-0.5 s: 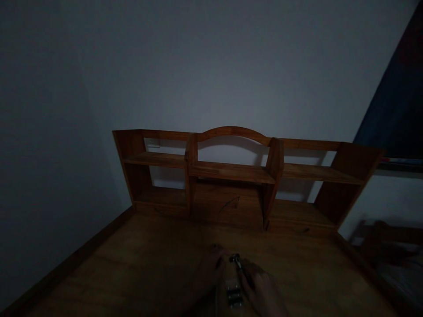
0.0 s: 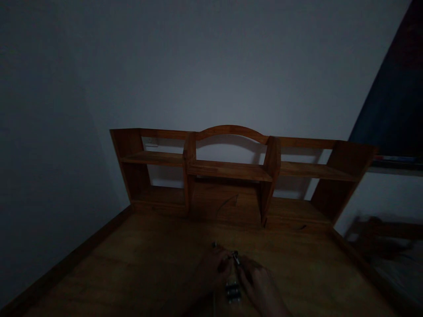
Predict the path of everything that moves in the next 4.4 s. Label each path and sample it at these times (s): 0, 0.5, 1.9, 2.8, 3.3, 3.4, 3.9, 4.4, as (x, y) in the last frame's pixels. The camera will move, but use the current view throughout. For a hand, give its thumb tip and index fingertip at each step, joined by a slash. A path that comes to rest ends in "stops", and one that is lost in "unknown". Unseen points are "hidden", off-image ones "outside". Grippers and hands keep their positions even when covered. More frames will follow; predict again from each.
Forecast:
left hand: (230, 264)/(234, 259) (231, 269)/(237, 259) (237, 307)/(240, 253) (236, 303)/(239, 251) (232, 298)/(239, 252) (233, 298)/(239, 252) (236, 303)/(239, 251) (237, 303)/(239, 252)

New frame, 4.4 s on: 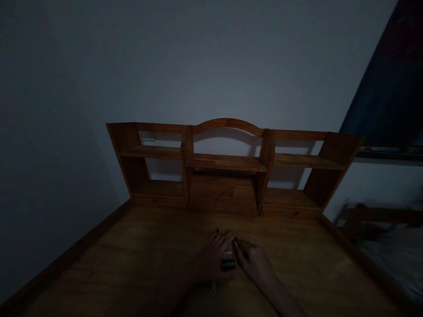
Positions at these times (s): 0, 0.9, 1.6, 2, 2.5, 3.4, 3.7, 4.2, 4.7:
left hand: (235, 278)/(236, 235) (234, 278)/(236, 234) (234, 279)/(237, 235) (234, 280)/(236, 235) (235, 274)/(236, 235) (234, 282)/(236, 235) (234, 279)/(236, 235) (225, 264)/(233, 231) (228, 257)/(235, 234)
right hand: (239, 247)/(236, 248) (238, 247)/(235, 246) (239, 247)/(234, 247) (239, 248)/(235, 247) (238, 248)/(235, 249) (239, 248)/(235, 248) (239, 248)/(235, 250) (239, 251)/(233, 241) (239, 251)/(235, 234)

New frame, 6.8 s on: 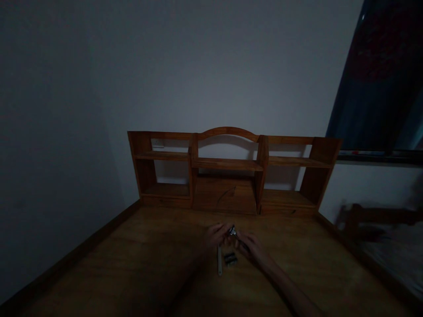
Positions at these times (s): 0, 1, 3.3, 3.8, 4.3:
black and silver razor handle: (238, 240) (244, 243) (249, 242) (250, 240) (256, 234)
small dark razor cartridge: (231, 230) hidden (230, 225) (220, 220) (233, 225)
left hand: (229, 224)/(232, 234) (221, 221)/(231, 231) (228, 229)/(233, 230) (221, 224)/(222, 223) (232, 224)/(234, 224)
right hand: (239, 232)/(237, 246) (241, 229)/(240, 246) (245, 227)/(248, 244) (247, 225)/(250, 242) (255, 221)/(257, 236)

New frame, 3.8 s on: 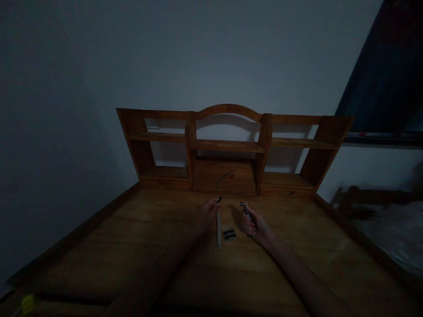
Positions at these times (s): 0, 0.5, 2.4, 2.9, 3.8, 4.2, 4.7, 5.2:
black and silver razor handle: (249, 218) (255, 213) (252, 211) (247, 212) (250, 210) stops
small dark razor cartridge: (219, 200) (233, 204) stops
cream-handled brush: (219, 227) (219, 227) (224, 199) (234, 203) (234, 203) (230, 201) (231, 202) (229, 199)
left hand: (221, 204)/(221, 203) (232, 204)/(233, 204) (225, 202)/(229, 198) (232, 210)/(236, 200) (230, 209)/(234, 200) (228, 207)/(231, 198) stops
right hand: (246, 205)/(248, 220) (255, 201)/(255, 215) (245, 209)/(246, 216) (244, 212)/(252, 219) (247, 209)/(255, 218) stops

